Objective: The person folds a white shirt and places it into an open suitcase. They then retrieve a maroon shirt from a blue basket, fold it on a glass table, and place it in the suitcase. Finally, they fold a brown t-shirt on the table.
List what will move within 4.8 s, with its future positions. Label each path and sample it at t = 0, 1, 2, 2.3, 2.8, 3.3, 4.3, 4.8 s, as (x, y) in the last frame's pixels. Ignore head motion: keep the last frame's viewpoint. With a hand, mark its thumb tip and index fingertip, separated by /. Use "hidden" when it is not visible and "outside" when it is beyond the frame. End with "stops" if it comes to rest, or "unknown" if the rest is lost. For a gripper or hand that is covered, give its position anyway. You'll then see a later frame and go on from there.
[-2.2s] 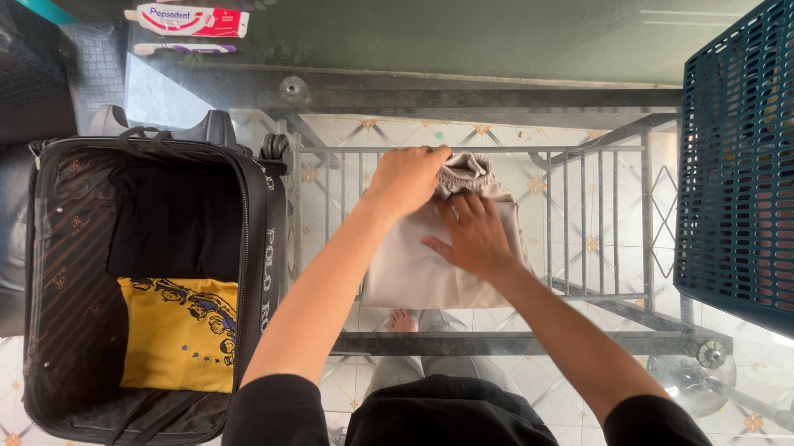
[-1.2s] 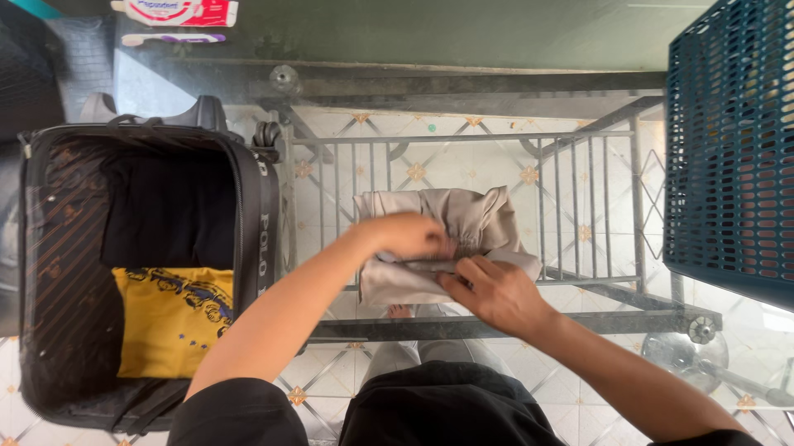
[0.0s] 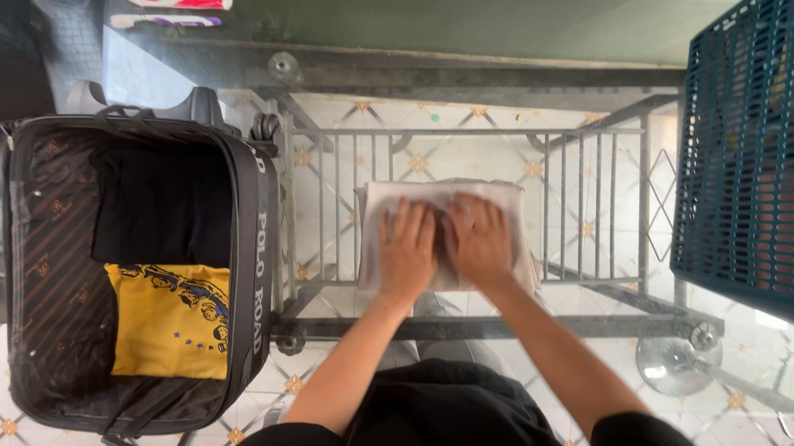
off-white garment: (443, 235) (453, 249) (483, 330) (479, 406) outside outside (84, 219) (62, 228)
left hand: (426, 243)/(429, 213) (405, 208)/(383, 200) (425, 287)/(402, 263) (397, 366)/(395, 318) outside outside (91, 181)/(118, 159) (135, 207)/(93, 162)
right hand: (448, 223)/(450, 205) (515, 313)/(531, 301) (534, 333)/(529, 326) (551, 383)/(549, 338) outside/(504, 439) outside/(282, 444) (191, 186)/(214, 160) (171, 199)/(181, 158)

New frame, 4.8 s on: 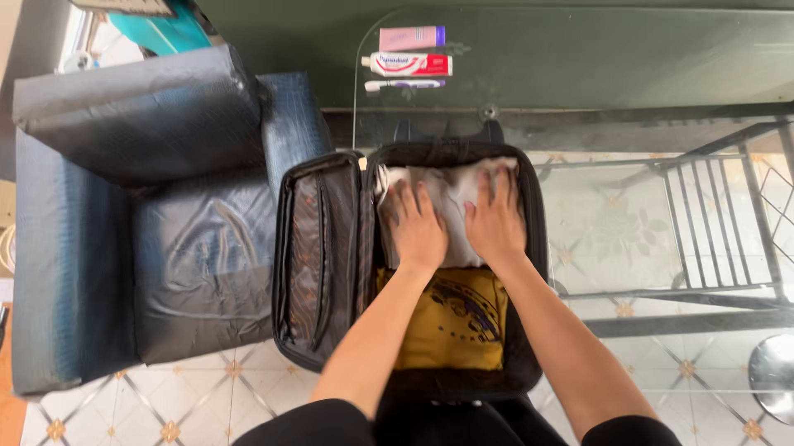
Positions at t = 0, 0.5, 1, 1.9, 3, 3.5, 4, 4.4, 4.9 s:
off-white garment: (449, 213) (442, 210) (436, 213) (492, 253) stops
left hand: (437, 214)/(415, 181) (427, 200)/(399, 167) (428, 198)/(391, 169) (481, 165)/(470, 145) outside outside outside outside outside
right hand: (466, 205)/(487, 171) (456, 203)/(482, 171) (445, 208)/(464, 174) (513, 189)/(532, 162) outside outside outside outside outside

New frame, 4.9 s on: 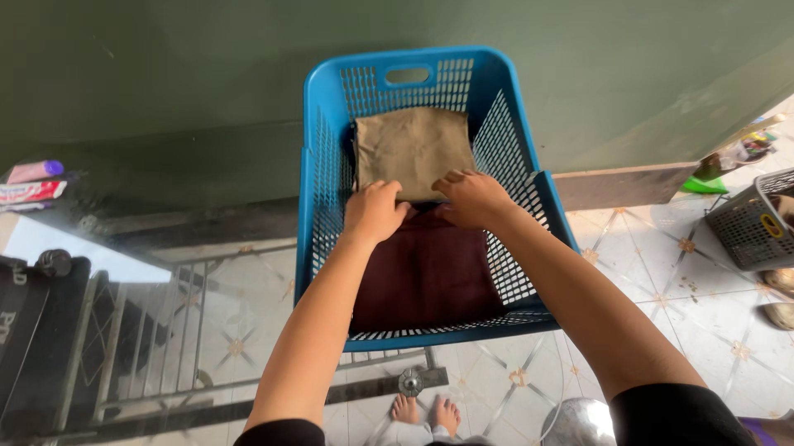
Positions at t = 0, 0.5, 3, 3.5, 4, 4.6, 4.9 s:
maroon polo shirt: (422, 273) (431, 287) hidden outside outside outside outside
left hand: (407, 204)/(396, 191) (407, 262)/(405, 228) unknown
right hand: (442, 217)/(439, 188) (439, 265)/(433, 226) unknown

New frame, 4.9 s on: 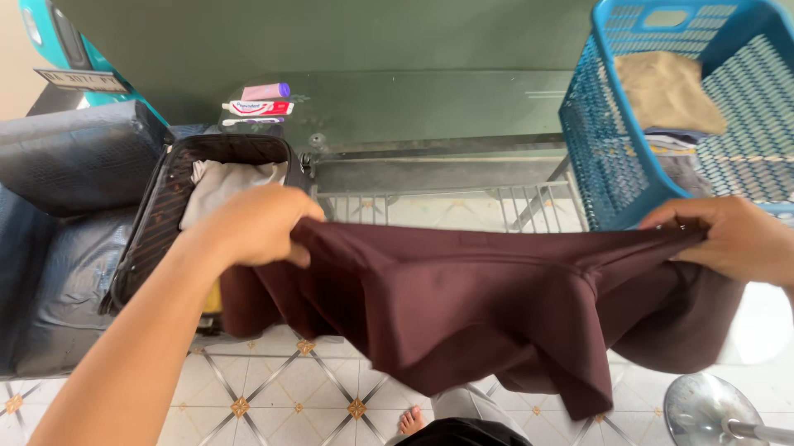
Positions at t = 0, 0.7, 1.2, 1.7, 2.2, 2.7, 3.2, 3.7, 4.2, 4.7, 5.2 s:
maroon polo shirt: (478, 310) (444, 188) (445, 195) (441, 201) (442, 202) (448, 224) (449, 239) (453, 248) (453, 248) (453, 248) (452, 241)
left hand: (305, 259)/(317, 217) (358, 100)/(359, 79) (384, 252)/(368, 247) (362, 258)/(354, 255) (346, 288)/(342, 296) (342, 317)/(339, 322) (336, 344)/(328, 353) (401, 336)/(389, 320) (399, 323)/(380, 296) (384, 288)/(369, 269) (388, 162)/(408, 143)
right hand: (658, 249)/(640, 226) (511, 92)/(515, 77) (499, 255)/(518, 235) (556, 271)/(569, 273) (558, 284)/(565, 287) (573, 315)/(580, 319) (577, 342)/(591, 344) (528, 338)/(535, 318) (497, 329)/(513, 301) (525, 301)/(541, 279) (510, 170)/(490, 154)

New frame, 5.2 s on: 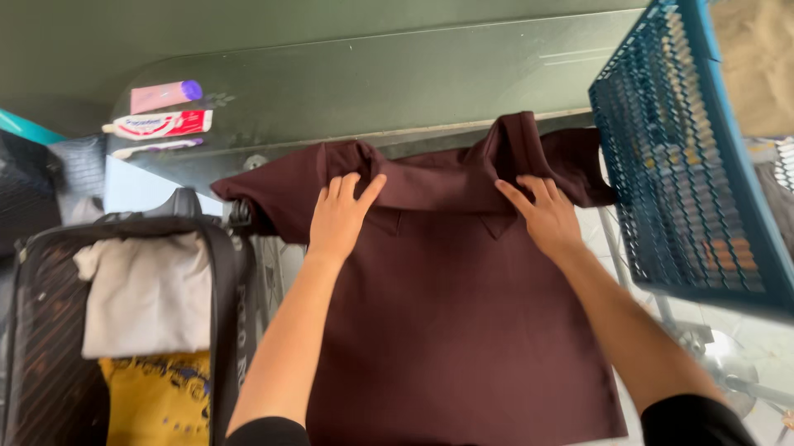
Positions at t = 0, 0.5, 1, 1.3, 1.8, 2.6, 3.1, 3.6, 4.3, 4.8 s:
maroon polo shirt: (453, 297) (450, 268) (450, 267) (456, 252) (455, 259) (454, 266) (458, 267) (464, 263) (460, 299) (461, 316)
left hand: (351, 208)/(378, 179) (386, 107)/(380, 109) (387, 102)/(376, 111) (419, 123)/(414, 121) (428, 152)/(422, 130) (279, 231)/(279, 229) (272, 233)/(253, 232) (439, 213)/(435, 202) outside/(625, 429) outside/(636, 432)
right hand: (532, 206)/(502, 185) (483, 102)/(483, 95) (463, 100)/(477, 97) (464, 115)/(471, 112) (434, 156)/(432, 127) (432, 160)/(427, 133) (438, 160)/(435, 133) (570, 192)/(578, 177) (611, 187)/(610, 193) (589, 156)/(583, 159)

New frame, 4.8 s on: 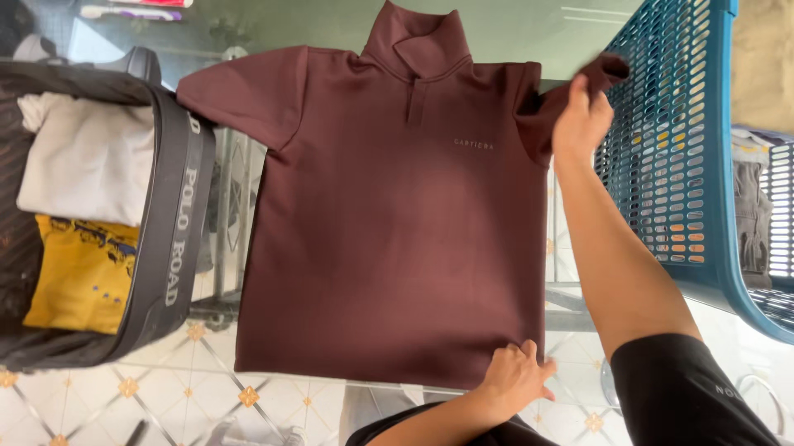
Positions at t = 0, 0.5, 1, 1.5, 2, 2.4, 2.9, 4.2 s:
maroon polo shirt: (399, 221) (388, 217) (373, 204) (378, 184) (390, 184) (396, 189) (395, 171) (387, 176)
left hand: (551, 397)/(541, 362) (463, 371)/(451, 369) (431, 369)/(411, 349) (377, 95)/(355, 83) (393, 35)/(381, 25) (400, 57)/(378, 49) (369, 30)/(362, 32) (368, 37)/(354, 24)
right hand: (580, 75)/(573, 81) (398, 123)/(402, 98) (440, 77)/(437, 73) (429, 132)/(434, 117) (420, 147)/(413, 138) (529, 70)/(528, 43) (530, 39)/(538, 27) (412, 327)/(423, 301)

